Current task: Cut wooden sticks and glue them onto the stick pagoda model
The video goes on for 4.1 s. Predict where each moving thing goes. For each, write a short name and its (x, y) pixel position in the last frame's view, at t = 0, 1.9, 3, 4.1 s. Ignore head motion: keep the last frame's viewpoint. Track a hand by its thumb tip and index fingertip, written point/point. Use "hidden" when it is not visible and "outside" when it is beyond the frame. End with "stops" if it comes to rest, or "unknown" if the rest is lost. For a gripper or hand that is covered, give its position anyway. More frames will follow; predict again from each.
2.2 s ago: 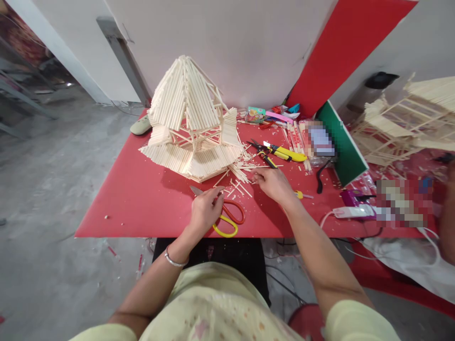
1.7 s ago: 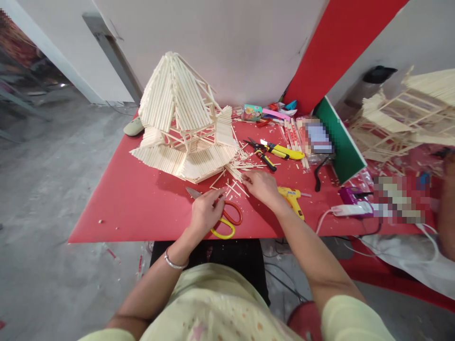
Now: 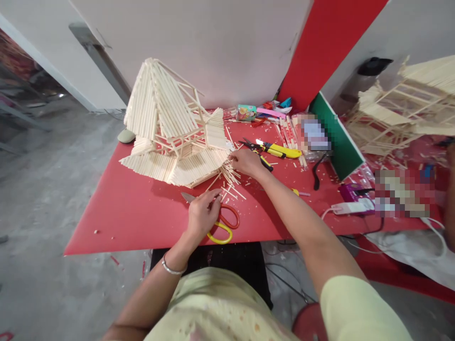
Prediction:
short wooden stick: hidden hidden (195, 206) (141, 134)
left hand: (219, 198)/(222, 192) (222, 207)/(225, 201) (194, 212)/(199, 212) (138, 148)/(151, 147)
right hand: (234, 161)/(231, 160) (226, 161)/(228, 156) (212, 221)/(210, 207) (130, 117)/(138, 117)

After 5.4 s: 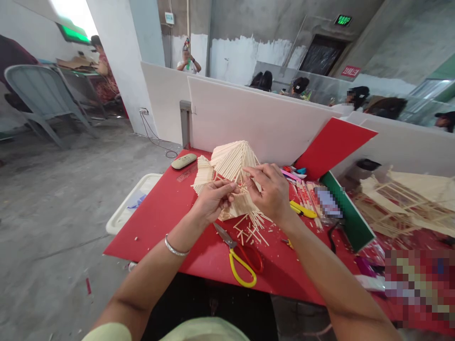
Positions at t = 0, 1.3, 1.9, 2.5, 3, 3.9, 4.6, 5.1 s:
black and yellow cutting pliers: (283, 206) (283, 206) (283, 206) (283, 206) (283, 206) (287, 204) (271, 268) (263, 270)
short wooden stick: (240, 180) (238, 181) (238, 180) (231, 212) (238, 242) (259, 243) (254, 266) (244, 267)
left hand: (238, 184)/(234, 187) (233, 184)/(232, 185) (232, 183)/(235, 184) (232, 218)/(233, 218) (232, 252)/(233, 255) (255, 250)/(255, 252) (251, 269)/(255, 266) (244, 273)/(246, 273)
right hand: (250, 179)/(243, 168) (246, 184)/(240, 172) (247, 184)/(240, 171) (244, 218)/(232, 209) (263, 265)/(258, 255) (292, 214)/(298, 205) (287, 292)/(283, 256) (279, 294)/(271, 259)

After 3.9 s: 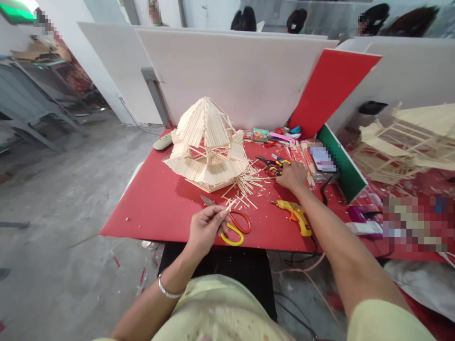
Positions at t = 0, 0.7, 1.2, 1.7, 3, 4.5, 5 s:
black and yellow cutting pliers: (274, 166) (235, 242) (226, 246) (217, 250) (227, 245) (158, 241) (179, 237)
short wooden stick: (231, 205) (216, 224) (206, 227) (205, 232) (209, 227) (154, 211) (173, 217)
left hand: (226, 211)/(228, 213) (212, 227)/(218, 225) (205, 232)/(210, 231) (203, 228)/(202, 236) (205, 232)/(206, 234) (152, 215)/(157, 221) (169, 218)/(174, 225)
right hand: (280, 175)/(287, 165) (259, 244)/(253, 212) (251, 246)/(243, 217) (246, 247)/(240, 217) (261, 225)/(245, 205) (188, 243)/(179, 230) (202, 245)/(202, 220)

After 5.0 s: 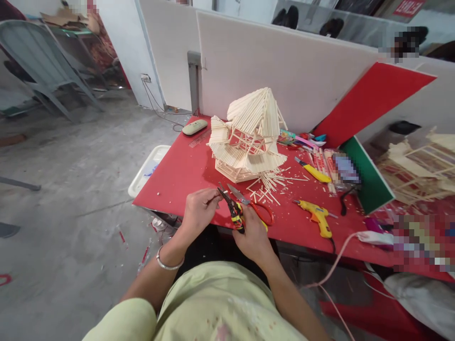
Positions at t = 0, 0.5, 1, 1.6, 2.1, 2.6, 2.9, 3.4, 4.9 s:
black and yellow cutting pliers: (235, 212) (244, 219) (255, 229) (259, 234) (260, 234) (261, 234) (261, 234) (264, 241) (287, 207)
short wooden stick: (221, 196) (231, 199) (242, 202) (250, 206) (251, 210) (253, 211) (252, 212) (258, 211) (248, 200)
left hand: (217, 196)/(222, 203) (228, 202)/(233, 207) (241, 204)/(243, 207) (251, 208)/(250, 213) (253, 214)/(245, 226) (252, 216)/(248, 226) (253, 215)/(250, 225) (260, 214)/(249, 225) (251, 202)/(246, 201)
right hand: (238, 227)/(239, 205) (247, 235)/(246, 212) (257, 246)/(251, 224) (260, 252)/(256, 232) (261, 252)/(259, 227) (262, 252)/(259, 227) (262, 252)/(260, 229) (263, 261)/(258, 246) (263, 219)/(258, 202)

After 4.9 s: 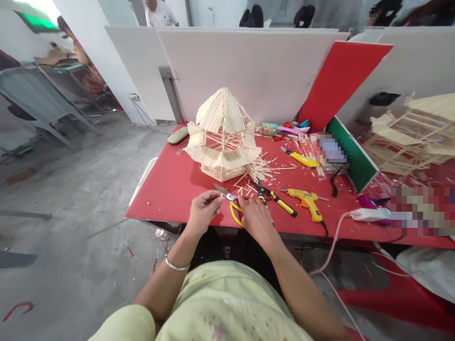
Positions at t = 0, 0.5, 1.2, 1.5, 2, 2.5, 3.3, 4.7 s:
scissors with red and yellow handles: (235, 203) (237, 216) (235, 219) (235, 221) (238, 220) (237, 223) (237, 222) (236, 202)
short wooden stick: (223, 196) (209, 194) (215, 196) (217, 198) (216, 197) (216, 197) (217, 197) (230, 181)
left hand: (224, 198)/(222, 197) (209, 196)/(209, 195) (214, 200)/(217, 204) (215, 201)/(218, 205) (215, 202)/(216, 210) (216, 204)/(218, 211) (218, 204)/(218, 210) (228, 181)/(230, 184)
right hand: (247, 212)/(241, 197) (233, 231)/(237, 204) (229, 225)/(231, 208) (229, 226)/(231, 211) (230, 228)/(235, 208) (229, 230)/(234, 211) (231, 228)/(234, 212) (237, 184)/(231, 178)

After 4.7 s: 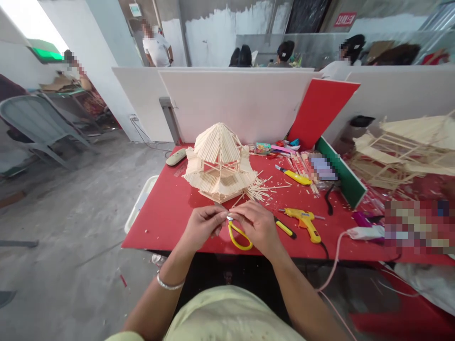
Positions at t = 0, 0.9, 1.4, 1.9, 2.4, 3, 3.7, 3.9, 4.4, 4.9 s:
short wooden stick: (229, 213) (219, 166) (210, 164) (217, 159) (219, 156) (216, 156) (217, 157) (217, 157) (218, 156) (223, 160)
left hand: (227, 213)/(229, 215) (223, 173)/(225, 174) (212, 168)/(214, 175) (219, 162)/(217, 169) (217, 158)/(214, 167) (210, 153)/(213, 163) (216, 160)/(213, 166) (216, 160)/(213, 166) (216, 158)/(215, 164) (220, 161)/(218, 164)
right hand: (236, 216)/(230, 210) (233, 175)/(228, 160) (234, 177)/(233, 181) (227, 168)/(220, 155) (227, 166)/(218, 151) (225, 164)/(217, 150) (226, 165)/(217, 149) (226, 165)/(217, 150) (226, 164)/(217, 149) (300, 212)/(304, 202)

